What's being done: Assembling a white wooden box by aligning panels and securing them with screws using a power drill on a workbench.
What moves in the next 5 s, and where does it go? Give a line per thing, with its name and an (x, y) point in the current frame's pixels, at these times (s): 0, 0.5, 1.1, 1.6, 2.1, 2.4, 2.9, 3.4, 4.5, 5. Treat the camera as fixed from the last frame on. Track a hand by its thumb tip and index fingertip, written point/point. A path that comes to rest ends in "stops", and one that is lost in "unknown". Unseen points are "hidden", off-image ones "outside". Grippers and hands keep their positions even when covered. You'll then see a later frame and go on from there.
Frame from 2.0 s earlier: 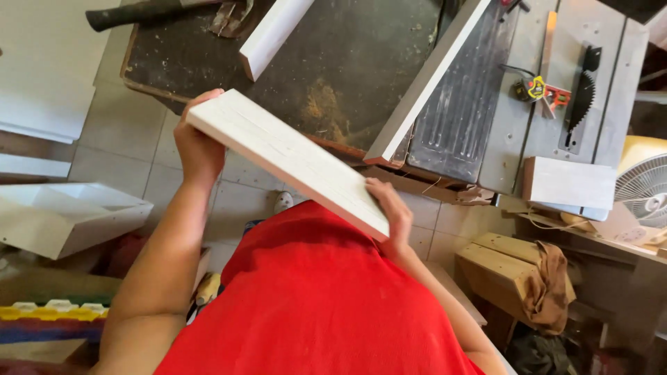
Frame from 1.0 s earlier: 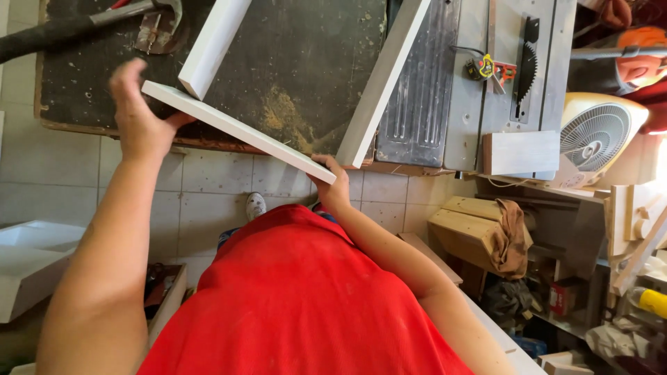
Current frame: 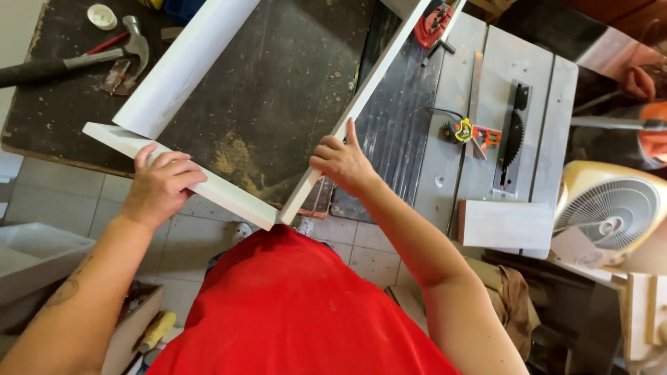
short white wooden panel: (181, 175) (186, 175) (199, 164) (194, 162) (190, 160) (189, 159) (200, 154) (202, 150) (207, 154) (216, 156)
three-sided white wooden box frame: (367, 92) (368, 82) (360, 86) (351, 85) (352, 87) (355, 85) (365, 75) (364, 72) (365, 74) (352, 77)
left hand: (195, 178)/(202, 178) (196, 182)/(206, 180) (212, 170)/(221, 169) (194, 171)/(216, 166) (222, 170)/(232, 168) (266, 198)/(270, 196) (275, 190)/(274, 190) (278, 185)/(274, 190) (190, 138)/(156, 113) (150, 105)/(134, 96)
right hand: (311, 170)/(318, 162) (319, 154)/(319, 155) (313, 158)/(313, 154) (285, 193)/(291, 191) (287, 196)/(291, 190) (286, 199)/(294, 191) (295, 192)/(300, 183) (293, 190)/(301, 183) (292, 192)/(299, 181) (296, 182)/(295, 182)

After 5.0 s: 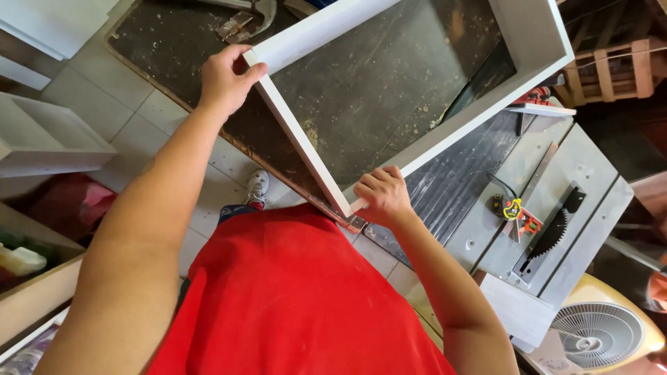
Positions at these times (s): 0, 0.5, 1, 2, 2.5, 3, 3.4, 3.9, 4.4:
short white wooden panel: (296, 135) (291, 132) (280, 128) (289, 146) stops
three-sided white wooden box frame: (464, 125) (463, 128) (440, 146) (456, 131) (430, 131) stops
orange and black cordless drill: hidden hidden hidden outside outside outside outside (158, 120) outside
left hand: (265, 67)/(253, 51) (260, 66)/(252, 52) (256, 64)/(252, 51) (283, 190)/(295, 187) (219, 131)/(214, 76) (176, 147)/(172, 135) (196, 128)/(190, 122) (177, 100)/(180, 84) (53, 158)/(58, 120)
right hand: (361, 193)/(362, 194) (367, 189)/(365, 196) (363, 190)/(364, 197) (342, 221)/(354, 201) (385, 70)/(401, 47) outside outside (148, 29)/(178, 11) outside

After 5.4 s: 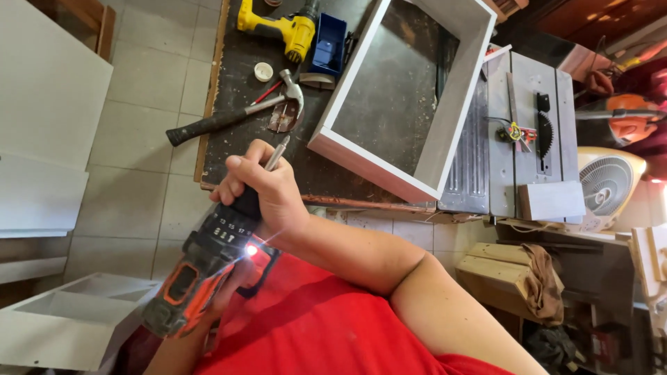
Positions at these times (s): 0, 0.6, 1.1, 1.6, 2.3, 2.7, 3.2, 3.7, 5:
orange and black cordless drill: (208, 266) (166, 281) (163, 306) (178, 283) (189, 280) (190, 282) (196, 292) (204, 302) (371, 299)
silver screwdriver bit: (277, 153) (254, 141) (259, 125) stops
countersink drill bit: hidden hidden hidden hidden (219, 182) (219, 189) (229, 193) (241, 195) (387, 211)
left hand: (249, 262)/(237, 256) (201, 268)/(202, 257) (189, 291)/(196, 290) (207, 272)/(208, 268) (222, 277)/(217, 276) (227, 277)/(218, 272) (223, 281)/(218, 285) (240, 287)/(221, 280) (434, 304)/(434, 304)
right hand: (229, 159)/(254, 176) (250, 140)/(265, 145) (283, 122)/(280, 119) (270, 137)/(266, 120) (226, 168)/(221, 167) (215, 185)/(209, 193) (195, 205)/(215, 212) (197, 224)/(211, 218) (392, 259)/(351, 240)

